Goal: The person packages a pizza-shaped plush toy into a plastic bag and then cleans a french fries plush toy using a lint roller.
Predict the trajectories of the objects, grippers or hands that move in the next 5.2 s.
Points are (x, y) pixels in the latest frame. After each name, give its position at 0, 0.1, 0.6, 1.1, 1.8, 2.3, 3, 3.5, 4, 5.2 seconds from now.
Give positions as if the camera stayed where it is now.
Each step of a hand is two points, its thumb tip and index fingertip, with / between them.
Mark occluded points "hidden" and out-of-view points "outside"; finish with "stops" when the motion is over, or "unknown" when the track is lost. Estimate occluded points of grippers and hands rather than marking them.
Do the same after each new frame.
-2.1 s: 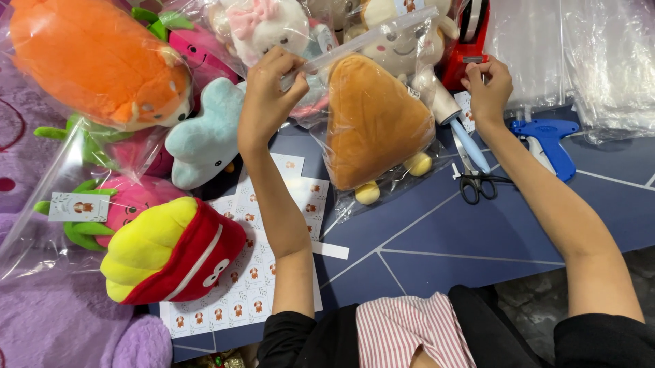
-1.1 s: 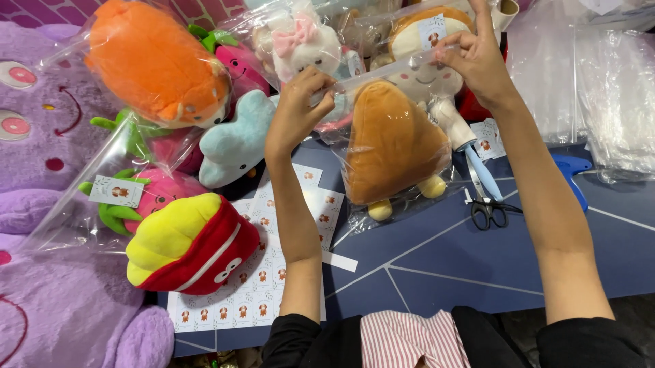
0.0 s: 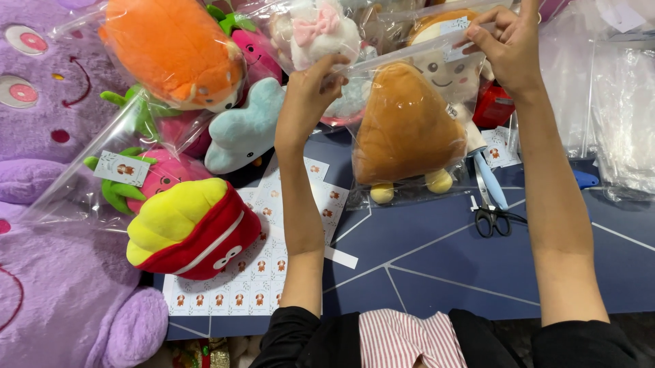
pizza plush toy in clear plastic bag: (405, 127) (406, 127) (407, 126) (403, 126) (402, 127) (403, 127) (403, 128) (400, 135) stops
left hand: (340, 84)/(348, 64) (346, 81)/(341, 65) (335, 84)/(335, 69) (321, 83)/(334, 80) (342, 70)/(330, 87) (340, 73)/(340, 67) (347, 74)/(346, 76) (349, 75)/(348, 79) (349, 76)/(348, 79) (344, 79)/(340, 85)
right hand: (470, 27)/outside (470, 27)/outside (471, 27)/outside (468, 28)/outside (466, 27)/outside (465, 27)/outside (471, 25)/outside (492, 21)/outside (456, 51)/(465, 1) (434, 60)/(432, 12)

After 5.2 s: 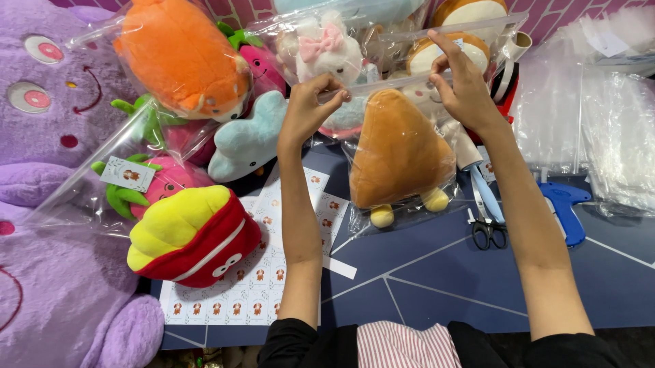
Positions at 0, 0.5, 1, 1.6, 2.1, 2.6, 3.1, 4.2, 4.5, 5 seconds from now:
pizza plush toy in clear plastic bag: (398, 149) (400, 151) (396, 156) (387, 159) (387, 165) (389, 168) (391, 166) (397, 163) stops
left hand: (347, 93)/(344, 98) (347, 90)/(345, 97) (338, 94)/(335, 100) (341, 95)/(339, 98) (352, 100)/(350, 102) (360, 99)/(357, 103) (359, 98)/(359, 102) (365, 89)/(363, 96) (367, 89)/(363, 97) (371, 91)/(369, 98)
right hand: (433, 77)/(431, 33) (441, 74)/(444, 32) (440, 80)/(440, 75) (361, 109)/(376, 78) (362, 109)/(379, 71) (366, 109)/(381, 92) (365, 108)/(365, 104) (374, 101)/(381, 89) (375, 104)/(381, 85) (371, 99)/(381, 81)

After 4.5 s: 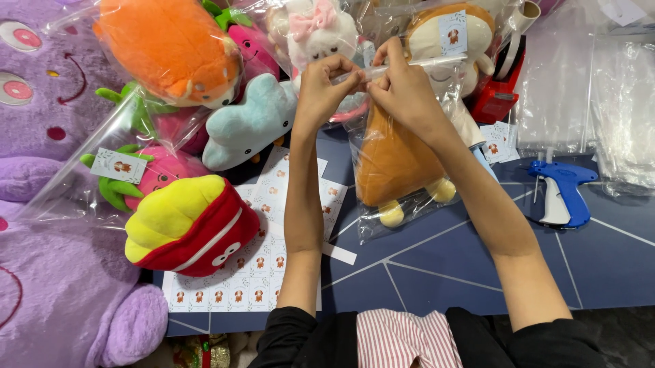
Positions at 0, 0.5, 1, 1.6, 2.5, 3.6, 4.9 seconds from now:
pizza plush toy in clear plastic bag: (397, 150) (399, 153) (400, 153) (401, 148) (379, 134) (440, 115) (424, 101)
left hand: (363, 72)/(360, 80) (368, 74)/(366, 81) (368, 74)/(366, 79) (361, 71)/(359, 76) (303, 62)/(340, 76) (447, 87)/(395, 21) (388, 58)/(369, 55)
right hand: (373, 87)/(378, 66) (368, 82)/(378, 63) (382, 83)/(381, 58) (395, 75)/(397, 55) (408, 156)/(417, 135) (492, 160)/(468, 106) (467, 120)/(476, 70)

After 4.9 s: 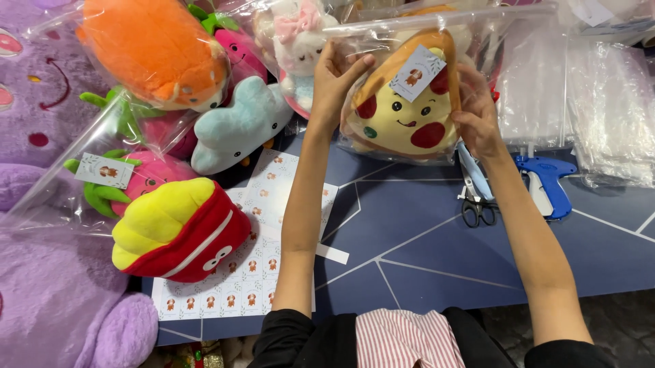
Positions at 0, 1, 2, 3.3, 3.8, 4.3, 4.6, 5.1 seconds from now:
pizza plush toy in clear plastic bag: (409, 99) (409, 89) (396, 97) (415, 88) (415, 85) (368, 112) (331, 125) (254, 133)
left hand: (373, 58)/(354, 55) (368, 85)/(353, 54) (336, 42)/(345, 30) (377, 104)/(365, 46) (380, 97)/(370, 52) (335, 128)/(318, 125) (293, 145)/(274, 119) (224, 160)/(183, 149)
right hand: (451, 117)/(457, 69) (452, 90)/(450, 64) (445, 101)/(429, 80) (466, 84)/(446, 75) (466, 81)/(458, 76) (406, 130)/(407, 89) (369, 136)/(366, 94) (297, 142)/(298, 105)

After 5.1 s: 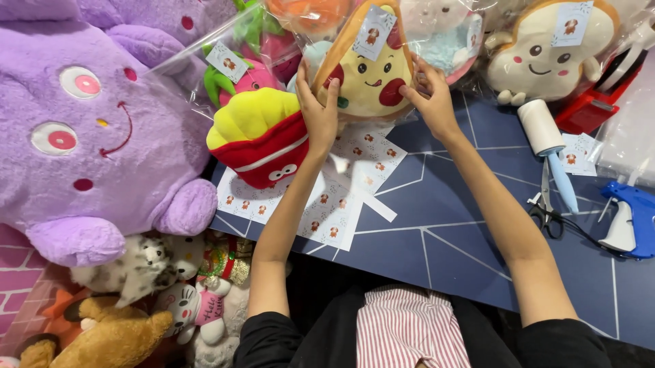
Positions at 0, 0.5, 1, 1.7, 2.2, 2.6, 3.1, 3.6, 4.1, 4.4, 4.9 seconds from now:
left hand: (334, 78)/(302, 60) (367, 91)/(324, 60) (374, 99)/(360, 81) (372, 108)/(371, 84) (373, 112)/(369, 94) (363, 111)/(369, 96) (369, 114)/(371, 95) (373, 124)/(375, 103) (288, 133)/(267, 118) (226, 158)/(184, 153) (241, 159)/(206, 151)
right hand: (401, 85)/(414, 52) (393, 69)/(406, 53) (401, 90)/(413, 75) (385, 124)/(407, 96) (385, 118)/(399, 107) (390, 128)/(411, 91) (407, 119)/(419, 88) (425, 122)/(438, 95) (378, 122)/(380, 97) (311, 148)/(309, 115) (306, 149)/(310, 112)

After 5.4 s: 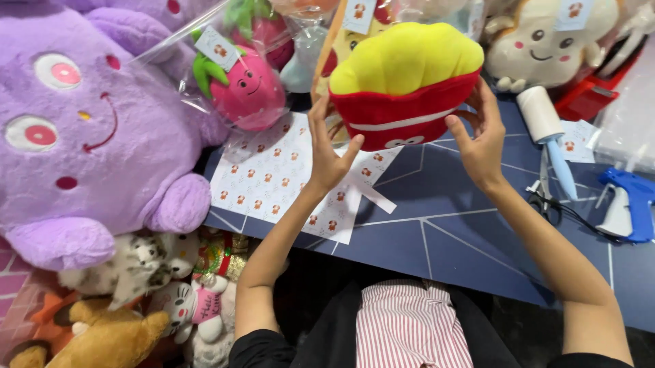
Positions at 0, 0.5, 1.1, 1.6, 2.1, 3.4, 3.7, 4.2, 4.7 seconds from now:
red and yellow french fries plush toy: (404, 86) (479, 116) (480, 110) (481, 114) (479, 114) stops
lint roller with light blue handle: (550, 140) (550, 140) (548, 126) (556, 124) (547, 115) (511, 142) (524, 135) (520, 135) (513, 137)
left hand: (363, 134)/(326, 93) (451, 141)/(431, 93) (444, 137)/(433, 103) (426, 131)/(438, 112) (422, 119)/(437, 104) (458, 156)/(437, 88) (456, 158)/(438, 90) stops
right hand: (445, 115)/(476, 73) (518, 123)/(537, 114) (544, 137)/(559, 139) (563, 137)/(557, 149) (556, 129)/(542, 141) (514, 154)/(513, 158) (525, 150)/(522, 154) (521, 148)/(519, 151) (515, 149)/(514, 153)

